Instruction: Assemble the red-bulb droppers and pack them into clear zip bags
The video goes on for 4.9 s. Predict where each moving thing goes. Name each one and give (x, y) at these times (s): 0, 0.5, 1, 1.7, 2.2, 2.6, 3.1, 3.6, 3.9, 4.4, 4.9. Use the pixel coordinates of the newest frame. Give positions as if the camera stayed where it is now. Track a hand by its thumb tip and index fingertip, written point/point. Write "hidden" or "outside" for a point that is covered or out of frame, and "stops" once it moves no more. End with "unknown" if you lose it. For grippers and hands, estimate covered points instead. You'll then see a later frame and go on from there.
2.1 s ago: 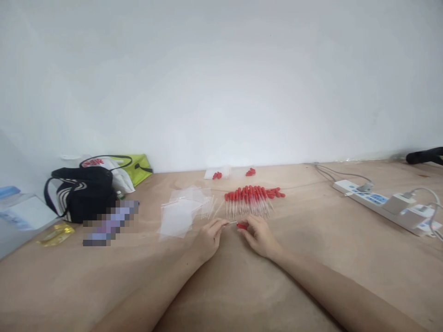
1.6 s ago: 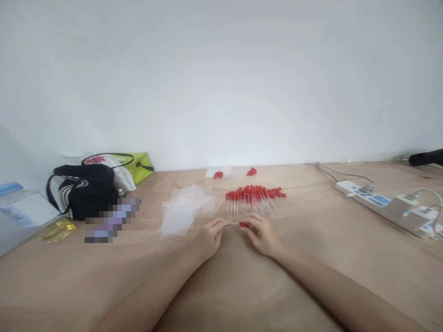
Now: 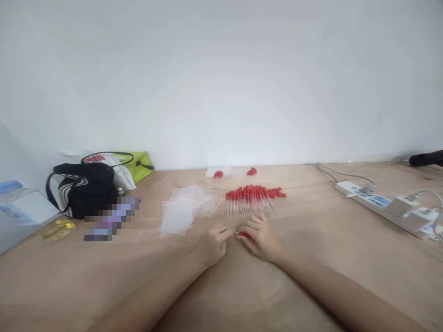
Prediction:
red rubber bulb: (244, 235) (244, 229) (231, 193) hidden hidden hidden hidden hidden hidden hidden hidden
clear dropper tube: (233, 232) (234, 227) (226, 202) hidden hidden hidden hidden hidden hidden hidden hidden
red rubber bulb: hidden hidden hidden hidden (283, 186) (294, 189) (262, 207) (254, 215) (243, 223) (243, 224) (243, 228)
clear dropper tube: hidden hidden hidden hidden hidden hidden (217, 205) (227, 215) (231, 220) (234, 224) (235, 228)
left hand: (227, 235)/(238, 236) (228, 234)/(237, 231) (231, 203)/(237, 201) (240, 205)/(241, 206) (209, 204)/(210, 201) (221, 204)/(218, 205) (222, 205)/(218, 204) (222, 213)/(224, 215) (224, 221)/(231, 222) (226, 224)/(235, 225) (227, 228)/(235, 227)
right hand: (240, 236)/(239, 236) (246, 230)/(241, 225) (274, 190)/(270, 187) (271, 194)/(275, 200) (281, 188)/(280, 194) (294, 190)/(287, 193) (263, 212)/(260, 208) (253, 218)/(252, 216) (243, 226)/(240, 223) (242, 225)/(242, 227) (241, 230)/(242, 232)

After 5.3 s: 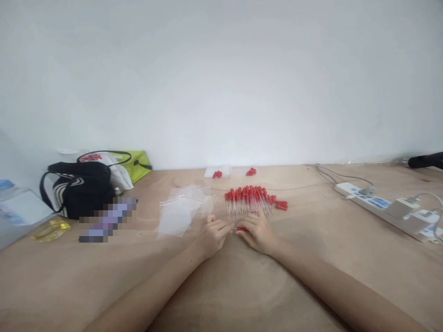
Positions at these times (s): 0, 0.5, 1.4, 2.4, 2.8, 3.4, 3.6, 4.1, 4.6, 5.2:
red rubber bulb: (241, 229) (242, 218) (221, 198) (222, 198) (222, 198) (222, 198) (222, 198) (222, 198) (222, 198) hidden
clear dropper tube: (232, 229) (230, 218) (220, 209) (222, 210) (222, 210) (222, 210) (222, 210) (222, 210) (222, 210) hidden
red rubber bulb: hidden hidden (281, 203) (253, 211) (247, 218) (244, 222) (244, 223) (243, 226) (242, 230) (224, 198)
clear dropper tube: hidden hidden hidden (211, 203) (227, 216) (231, 222) (232, 224) (234, 227) (232, 230) (216, 207)
left hand: (227, 230)/(234, 230) (220, 222)/(232, 216) (219, 207)/(222, 208) (211, 203)/(213, 206) (218, 221)/(225, 220) (225, 226)/(230, 226) (226, 226)/(231, 227) (225, 228)/(233, 230) (227, 231)/(234, 233) (215, 213)/(220, 206)
right hand: (238, 231)/(238, 232) (244, 221)/(243, 215) (280, 202)/(281, 205) (258, 216)/(250, 212) (250, 222)/(243, 217) (242, 226)/(239, 223) (242, 226)/(239, 224) (242, 228)/(239, 228) (238, 233)/(237, 232) (260, 206)/(258, 199)

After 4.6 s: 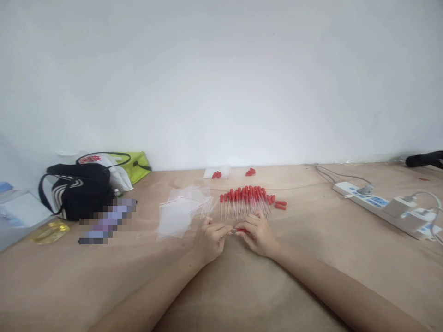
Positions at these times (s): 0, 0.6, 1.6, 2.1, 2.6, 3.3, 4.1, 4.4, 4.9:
red rubber bulb: (242, 231) (223, 199) (219, 199) stops
clear dropper tube: (232, 231) (216, 208) (220, 211) stops
red rubber bulb: (281, 203) hidden (280, 201) (272, 200) (244, 222) (242, 225) (242, 227) (241, 232) (239, 233)
clear dropper tube: hidden hidden hidden (210, 203) (228, 219) (231, 224) (232, 227) (232, 232) (230, 233)
left hand: (227, 232)/(234, 233) (215, 214)/(220, 207) (213, 205)/(213, 202) (213, 204)/(211, 206) (219, 225)/(227, 224) (225, 227)/(232, 225) (224, 230)/(234, 229) (223, 232)/(233, 232) (226, 232)/(233, 234)
right hand: (238, 233)/(237, 233) (259, 206)/(258, 200) (281, 200)/(279, 201) (270, 202)/(269, 201) (244, 226)/(237, 223) (241, 228)/(235, 225) (241, 230)/(238, 231) (239, 235)/(237, 235) (236, 234)/(236, 234)

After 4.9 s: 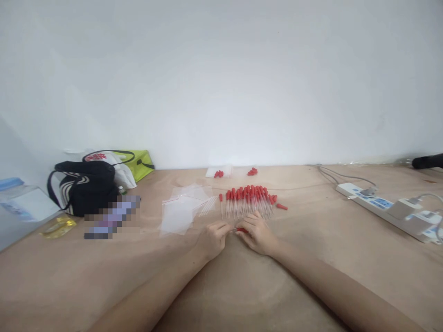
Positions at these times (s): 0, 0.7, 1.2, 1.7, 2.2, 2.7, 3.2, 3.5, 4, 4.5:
red rubber bulb: (241, 231) (222, 193) (224, 197) hidden hidden hidden hidden hidden hidden hidden
clear dropper tube: (232, 231) (217, 202) (223, 208) hidden hidden hidden hidden hidden hidden hidden
red rubber bulb: (282, 207) (282, 207) (283, 206) (284, 202) (258, 213) (245, 224) (245, 226) (245, 228) (244, 228) (221, 190)
clear dropper tube: hidden hidden hidden (208, 203) (220, 211) (233, 223) (234, 226) (235, 228) (234, 229) (215, 201)
left hand: (228, 230)/(235, 232) (216, 203)/(221, 201) (226, 205)/(226, 207) (208, 202)/(205, 207) (219, 213)/(221, 213) (228, 225)/(232, 226) (228, 227)/(233, 230) (226, 228)/(233, 232) (230, 229)/(236, 230) (212, 207)/(213, 202)
right hand: (238, 232)/(238, 232) (285, 200)/(286, 201) (280, 206)/(282, 207) (282, 202)/(282, 203) (256, 214)/(259, 215) (245, 226)/(241, 225) (245, 228)/(242, 230) (243, 231)/(241, 233) (240, 230)/(240, 230) (272, 200)/(272, 197)

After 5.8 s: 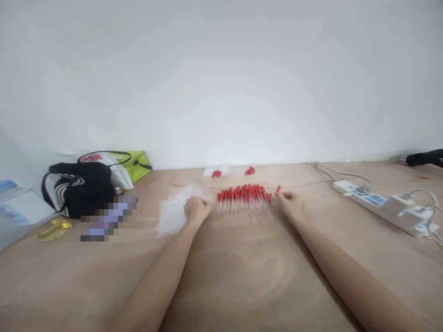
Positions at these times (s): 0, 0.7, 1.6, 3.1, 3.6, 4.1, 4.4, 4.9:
red rubber bulb: (278, 190) (243, 216) (244, 222) (221, 191) (224, 192) hidden hidden hidden
clear dropper tube: (207, 203) (230, 217) (234, 222) (218, 202) (221, 202) hidden hidden hidden
red rubber bulb: hidden hidden hidden hidden hidden hidden (273, 190) (258, 206)
clear dropper tube: hidden hidden hidden hidden hidden (207, 201) (207, 190) (223, 213)
left hand: (207, 201)/(205, 205) (221, 220)/(226, 221) (223, 227)/(233, 225) (215, 205)/(220, 195) (226, 202)/(227, 196) (209, 202)/(206, 203) (206, 195)/(205, 195) (219, 219)/(223, 217)
right hand: (277, 195)/(277, 198) (245, 220)/(239, 218) (243, 225)/(238, 225) (272, 196)/(273, 194) (270, 194)/(272, 198) unknown

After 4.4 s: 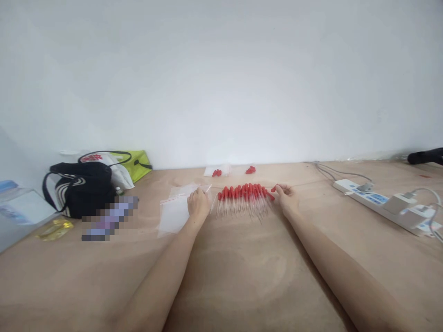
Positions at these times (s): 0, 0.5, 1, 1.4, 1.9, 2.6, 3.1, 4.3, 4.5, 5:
red rubber bulb: (274, 189) (259, 206) (242, 217) (243, 221) (239, 224) (219, 195) hidden hidden hidden hidden
clear dropper tube: (208, 190) (224, 213) (231, 217) (232, 220) (231, 225) (214, 204) hidden hidden hidden hidden
red rubber bulb: hidden hidden hidden hidden hidden hidden (268, 188) (258, 204) (248, 228) (251, 216)
clear dropper tube: hidden hidden hidden hidden hidden hidden (209, 199) (218, 211) (221, 215) (228, 214)
left hand: (207, 195)/(206, 195) (220, 218)/(224, 217) (226, 222)/(231, 220) (223, 224)/(234, 221) (223, 227)/(235, 225) (210, 204)/(214, 197) (211, 201)/(211, 201) (214, 215)/(220, 213) (216, 219)/(220, 218) (215, 223)/(228, 216)
right hand: (277, 186)/(277, 187) (258, 208)/(256, 208) (243, 221)/(239, 220) (244, 222)/(240, 223) (239, 227)/(236, 227) (279, 189)/(281, 189) (267, 189)/(271, 194) (264, 202)/(265, 207) (255, 224)/(256, 226) (253, 220)/(244, 219)

